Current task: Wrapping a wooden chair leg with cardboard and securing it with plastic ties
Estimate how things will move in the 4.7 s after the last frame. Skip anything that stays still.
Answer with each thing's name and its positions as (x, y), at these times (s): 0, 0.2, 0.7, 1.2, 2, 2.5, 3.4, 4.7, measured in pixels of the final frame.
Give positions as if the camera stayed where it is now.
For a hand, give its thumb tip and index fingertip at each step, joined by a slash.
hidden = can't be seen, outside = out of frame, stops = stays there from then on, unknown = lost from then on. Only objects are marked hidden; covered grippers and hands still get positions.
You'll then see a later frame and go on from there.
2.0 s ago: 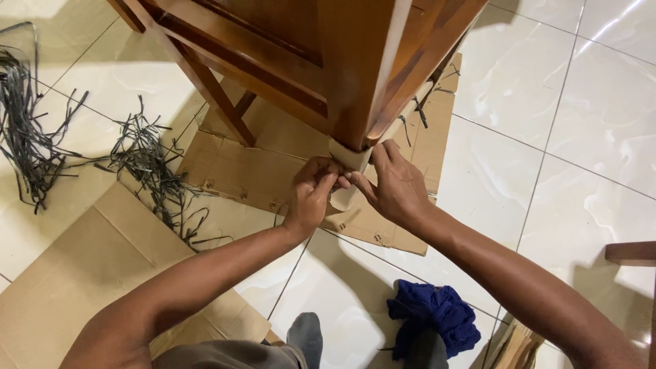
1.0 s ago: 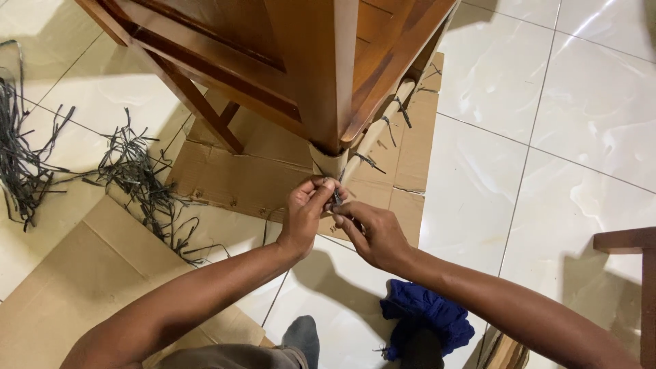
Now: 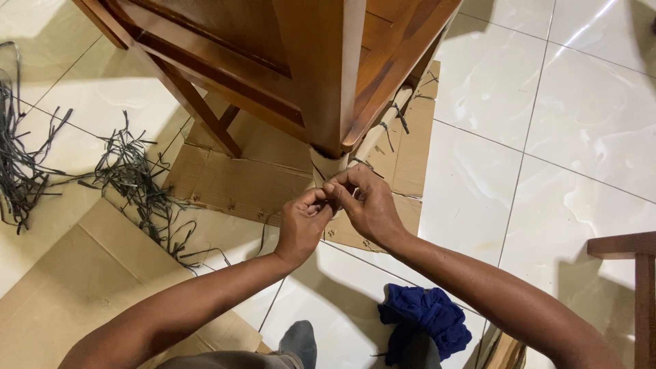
dark plastic tie strip: (326, 182) (326, 182) (333, 184) (331, 184) (338, 180) (335, 181) (335, 182) (339, 177)
left hand: (337, 204)/(338, 201) (331, 199)/(335, 192) (335, 197)/(334, 188) (331, 196)/(333, 193) (332, 180)/(325, 181) (323, 192)/(329, 176) (327, 182)/(330, 178) (321, 188)/(325, 175)
right hand: (330, 188)/(331, 190) (331, 187)/(335, 191) (346, 200)/(336, 195) (352, 205)/(335, 187) (337, 191)/(340, 190) (342, 189)/(340, 187) (345, 187)/(343, 185) (367, 176)/(365, 174)

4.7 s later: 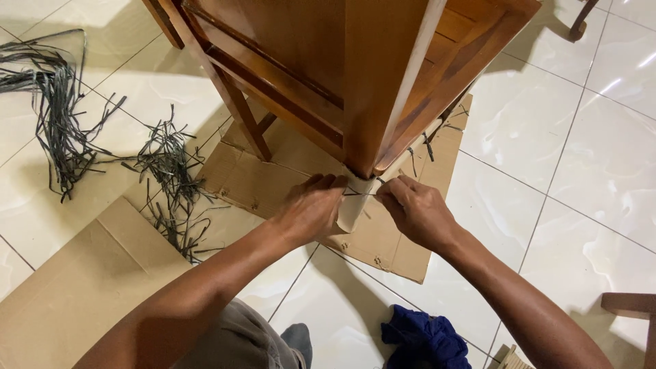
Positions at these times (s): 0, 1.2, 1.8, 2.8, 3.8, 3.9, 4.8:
left hand: (339, 201)/(345, 189) (339, 207)/(340, 213) (349, 207)/(355, 199) (358, 202)/(357, 204) (347, 197)/(345, 198) (347, 200)/(346, 200) (343, 191)/(345, 194)
right hand: (385, 197)/(384, 195) (371, 193)/(370, 192) (363, 204)/(361, 201) (362, 204)/(365, 203) (360, 209)/(359, 204) (360, 209)/(359, 205) (369, 209)/(369, 209)

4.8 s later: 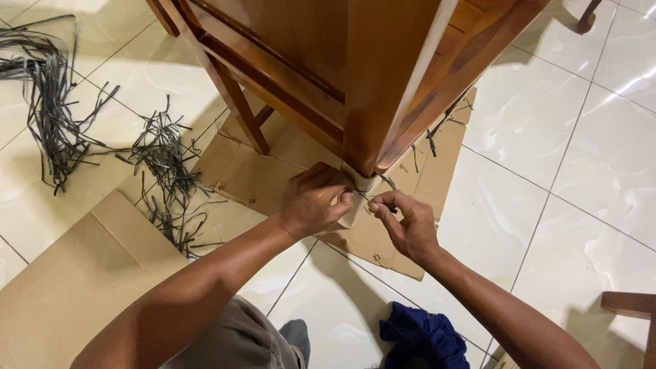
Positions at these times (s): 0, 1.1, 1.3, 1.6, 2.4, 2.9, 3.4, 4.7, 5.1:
dark plastic tie strip: hidden (262, 228) (262, 228) (262, 228) (339, 223) (407, 217) (371, 191) (374, 194) (334, 193)
left hand: (346, 187)/(347, 190) (312, 190)/(311, 187) (283, 220)/(285, 210) (281, 242)/(286, 226) (350, 227)/(356, 222) (352, 219)/(342, 217) (358, 204)/(343, 196) (339, 188)/(350, 179) (329, 194)/(329, 196)
right hand: (371, 205)/(371, 205) (378, 247)/(381, 247) (383, 256)/(384, 258) (381, 262)/(386, 262) (357, 205)/(355, 214) (405, 181)/(398, 181) (374, 183)/(376, 185) (373, 193)/(369, 189) (378, 199)/(377, 198)

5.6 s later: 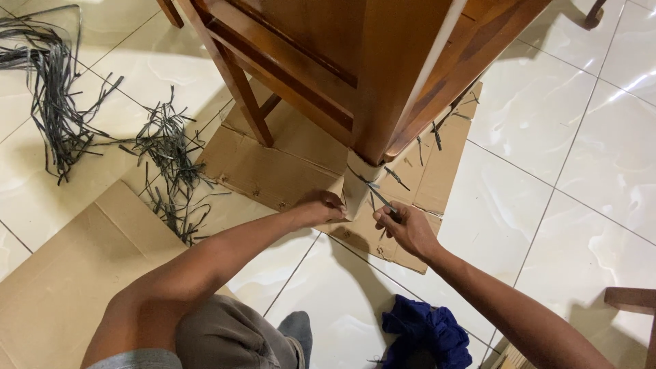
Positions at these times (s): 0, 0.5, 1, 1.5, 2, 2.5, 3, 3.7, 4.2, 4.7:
dark plastic tie strip: (371, 210) (362, 216) (359, 216) (355, 212) (358, 210) (358, 208) (356, 205) (356, 205) (357, 213) (360, 210)
left hand: (345, 218)/(343, 214) (361, 221)/(360, 216) (359, 223)/(354, 217) (359, 228)/(357, 225) (356, 219)/(353, 214) (355, 211)/(353, 212) (353, 213)/(349, 212) (352, 212)/(349, 211) (352, 211)/(353, 211) (363, 217)/(355, 211)
right hand: (376, 217)/(378, 221) (364, 230)/(363, 235) (368, 224)/(367, 224) (358, 211)/(358, 217) (368, 219)/(364, 215) (367, 222)/(364, 216) (365, 213)/(365, 211) stops

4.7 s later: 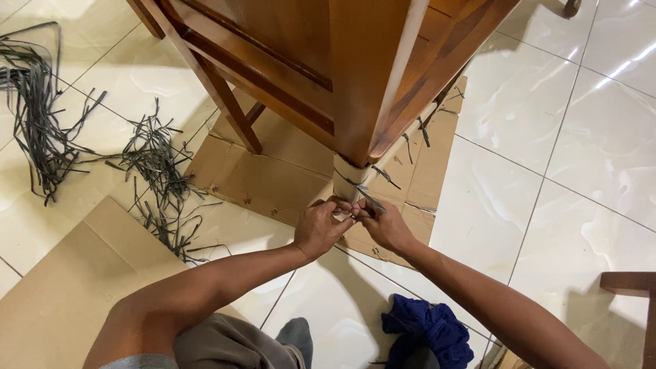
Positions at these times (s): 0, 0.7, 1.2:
left hand: (354, 220)/(347, 214) (342, 212)/(339, 213) (336, 212)/(340, 211)
right hand: (356, 214)/(355, 215) (363, 211)/(365, 206) (366, 205)/(371, 204)

